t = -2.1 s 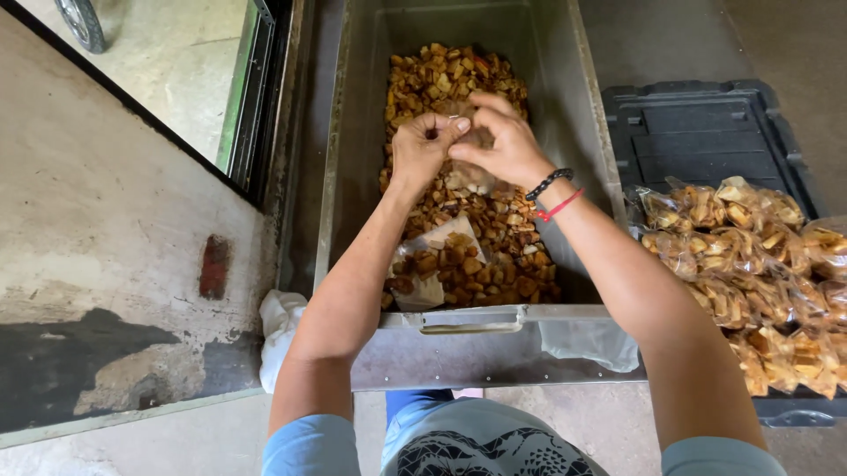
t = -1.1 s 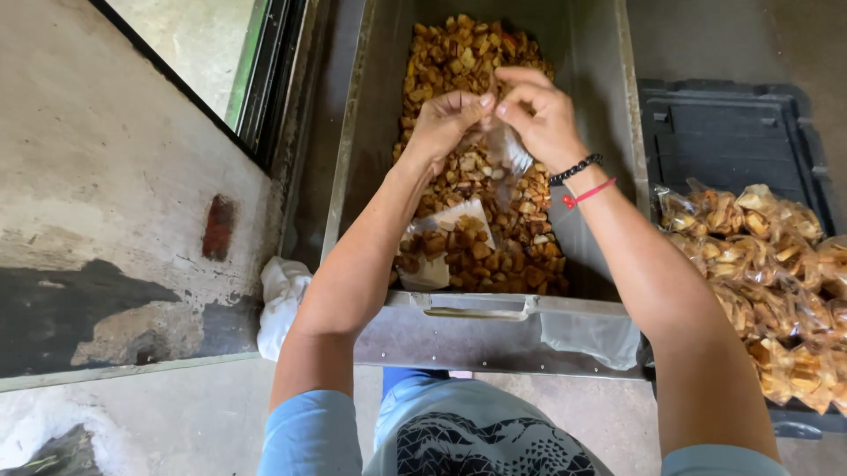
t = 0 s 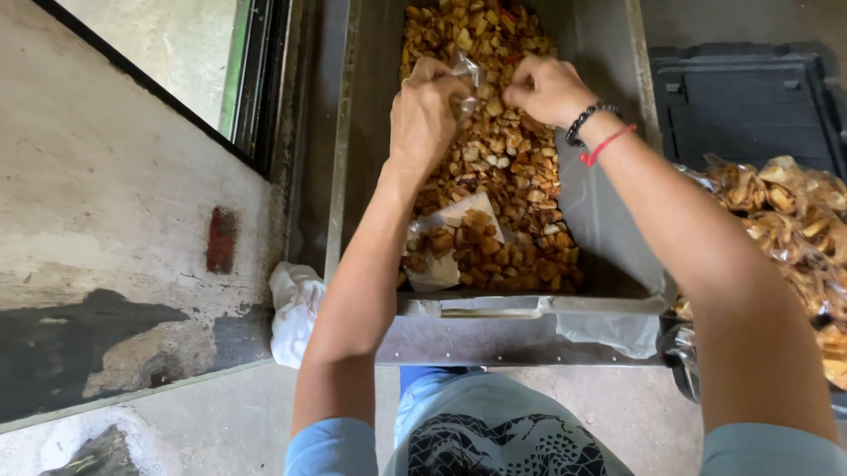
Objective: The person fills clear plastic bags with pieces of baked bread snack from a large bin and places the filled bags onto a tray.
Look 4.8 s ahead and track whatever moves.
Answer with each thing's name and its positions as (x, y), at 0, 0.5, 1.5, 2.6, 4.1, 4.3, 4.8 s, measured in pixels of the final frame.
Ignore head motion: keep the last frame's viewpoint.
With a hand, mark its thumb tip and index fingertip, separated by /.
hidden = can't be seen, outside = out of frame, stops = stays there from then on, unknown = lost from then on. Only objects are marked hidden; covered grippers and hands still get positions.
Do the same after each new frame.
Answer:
clear plastic snack bag: (463, 87) (447, 72) (470, 135) (487, 149) (457, 110) (466, 117) (476, 147)
handful of bread snack pieces: hidden hidden (507, 88) (511, 115) hidden hidden hidden
handful of bread snack pieces: hidden hidden hidden hidden (508, 134) (508, 103) (494, 116)
left hand: (457, 98)/(465, 85) (455, 118)/(456, 72) (480, 134)/(458, 113) (497, 152)/(496, 138) (452, 126)/(439, 82) (475, 134)/(469, 96) (487, 147)/(491, 123)
right hand: (510, 96)/(520, 83) (485, 133)/(487, 121) (505, 117)/(491, 91) (511, 69)/(497, 78) (501, 151)/(495, 137) (496, 94)/(496, 84) (487, 86)/(477, 87)

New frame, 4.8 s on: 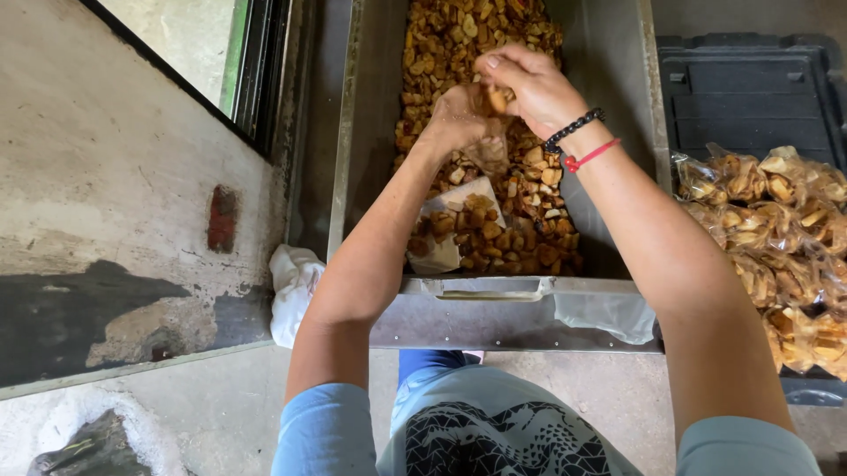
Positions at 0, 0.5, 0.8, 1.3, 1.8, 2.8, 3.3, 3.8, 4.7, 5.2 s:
clear plastic snack bag: (482, 130) (493, 89) (497, 97) (462, 78) (486, 56) (527, 74) (666, 56) (434, 40) (470, 13) (494, 50)
left hand: (492, 129)/(497, 106) (478, 66)/(454, 16) (499, 145)/(484, 91) (460, 74)/(445, 54) (489, 109)/(449, 41) (524, 119)/(518, 76) (515, 88)/(505, 45) (466, 44)/(442, 19) (488, 65)/(438, 12) (507, 107)/(475, 45)
right hand: (492, 67)/(482, 69) (524, 62)/(513, 71) (539, 57)/(523, 64) (514, 189)/(508, 176) (546, 71)/(554, 67) (569, 38)/(562, 34) outside (504, 91)/(501, 86) outside outside

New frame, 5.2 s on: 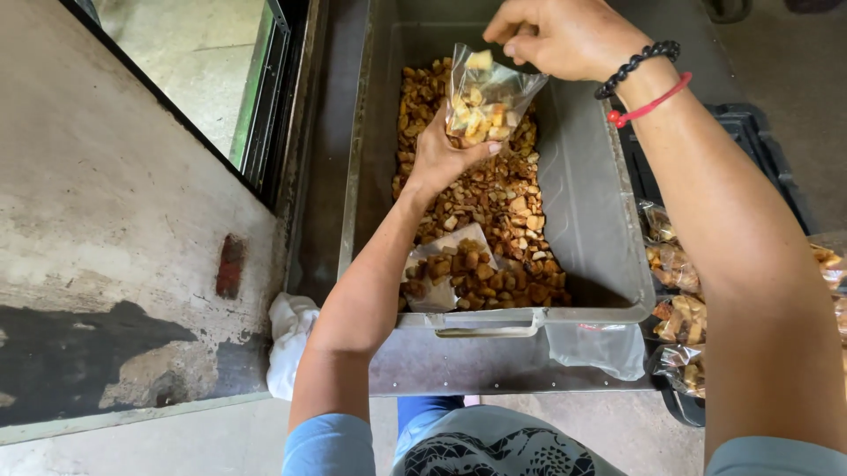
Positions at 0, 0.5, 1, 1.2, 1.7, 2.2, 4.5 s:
clear plastic snack bag: (486, 100) (458, 97) (426, 95) (417, 94) (413, 76) (458, 73) (807, 102)
left hand: (499, 147)/(469, 97) (475, 113)/(438, 85) (457, 99)/(427, 90) (455, 101)/(425, 90) (456, 105)/(413, 79) (480, 116)/(436, 73) (511, 136)/(497, 103)
right hand: (509, 49)/(496, 35) (517, 88)/(521, 90) (449, 213)/(450, 208) (475, 203)/(477, 201) (460, 198)/(454, 196) outside (803, 119)/(801, 115)

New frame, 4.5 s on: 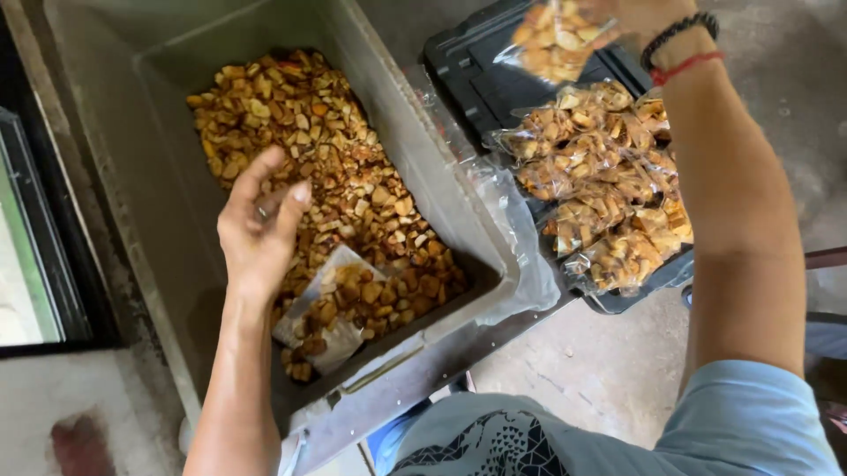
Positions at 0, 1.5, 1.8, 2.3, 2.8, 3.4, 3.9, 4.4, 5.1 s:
clear plastic snack bag: (556, 40) hidden hidden hidden (620, 120) stops
clear plastic snack bag: hidden hidden hidden (336, 289) (320, 289) (237, 129) (298, 214) (266, 106) (251, 119)
left hand: (303, 191)/(272, 156) (333, 278)/(320, 265) (337, 275)/(327, 280) (331, 288)/(331, 275) (312, 284)/(309, 281) (217, 175)/(217, 151) (276, 206)/(271, 189) (252, 177)/(251, 159) (216, 177)/(227, 162)
right hand: (587, 9)/(583, 5) (261, 188)/(263, 168) (310, 210)/(305, 194) (315, 201)/(308, 185) (315, 232)/(303, 211) (251, 140)/(243, 142) (299, 207)/(285, 177) (283, 87)/(272, 96) (303, 75)/(296, 86)

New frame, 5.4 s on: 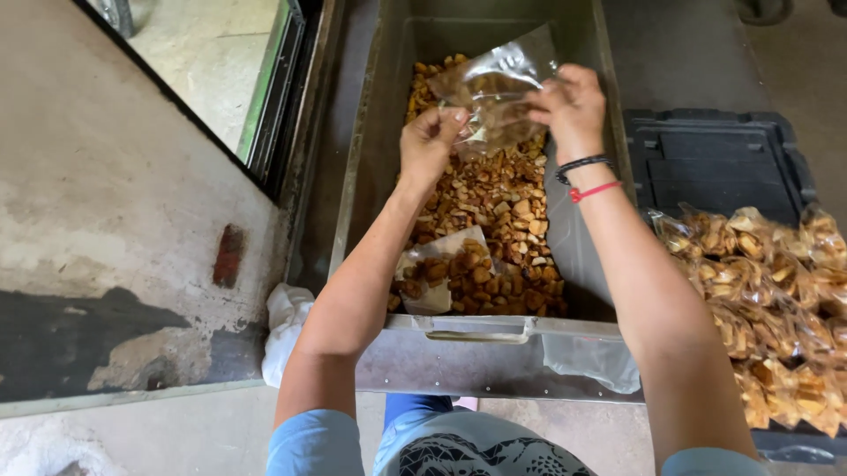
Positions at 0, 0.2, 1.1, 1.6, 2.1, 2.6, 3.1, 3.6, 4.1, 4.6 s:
clear plastic snack bag: (498, 90) (491, 118) (426, 87) (453, 71) (459, 92) (452, 111) (458, 156) (464, 170) (455, 165) (444, 110)
handful of bread snack pieces: hidden hidden hidden hidden hidden hidden (483, 132) (485, 164) hidden hidden
left hand: (464, 116)/(466, 116) (479, 129)/(472, 127) (418, 134)/(429, 103) (431, 122)/(441, 87) (461, 140)/(433, 93) (435, 144)/(426, 124) (464, 157)/(467, 122) (472, 180)/(469, 156) (469, 180)/(467, 141) (447, 120)/(429, 72)
right hand: (547, 83)/(557, 71) (491, 121)/(504, 111) (487, 98)/(510, 66) (479, 138)/(492, 101) (483, 180)/(483, 142) (495, 199)/(480, 169) (466, 143)/(463, 120) (467, 134)/(467, 136) (466, 159)/(457, 125) (515, 245)/(497, 208)

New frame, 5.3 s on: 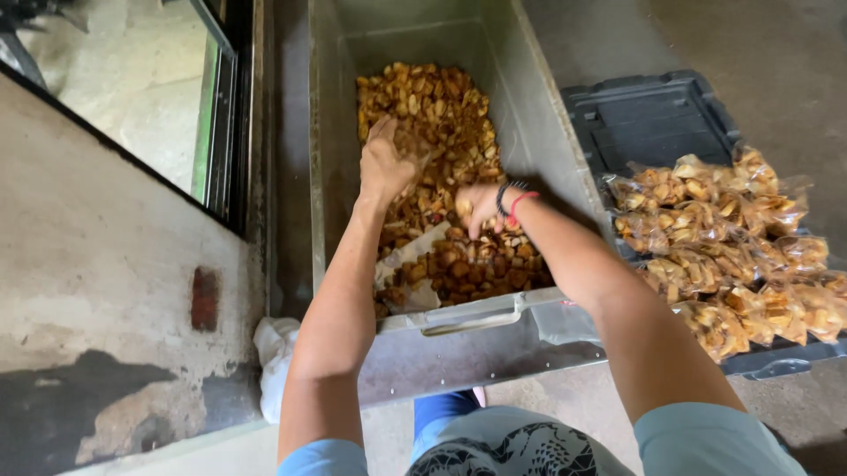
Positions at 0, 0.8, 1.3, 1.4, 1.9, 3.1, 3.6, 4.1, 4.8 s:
clear plastic snack bag: (413, 148) (440, 173) (430, 159) (424, 157) (478, 145) (460, 102) (445, 107) (644, 103) (634, 151)
left hand: (413, 154)/(397, 124) (449, 172)/(447, 135) (418, 140)/(425, 100) (405, 124)/(406, 87) (482, 176)/(475, 128) (459, 123)/(458, 103) (443, 133)/(431, 104) (451, 108)/(421, 72) (460, 110)/(447, 77)
right hand: (473, 238)/(460, 215) (446, 147)/(445, 136) (453, 152)/(446, 155) (444, 143)/(445, 146) (464, 114)/(468, 112) (547, 61)/(557, 35) (461, 86)/(467, 87) (695, 81)/(693, 81) (610, 144)/(630, 131)

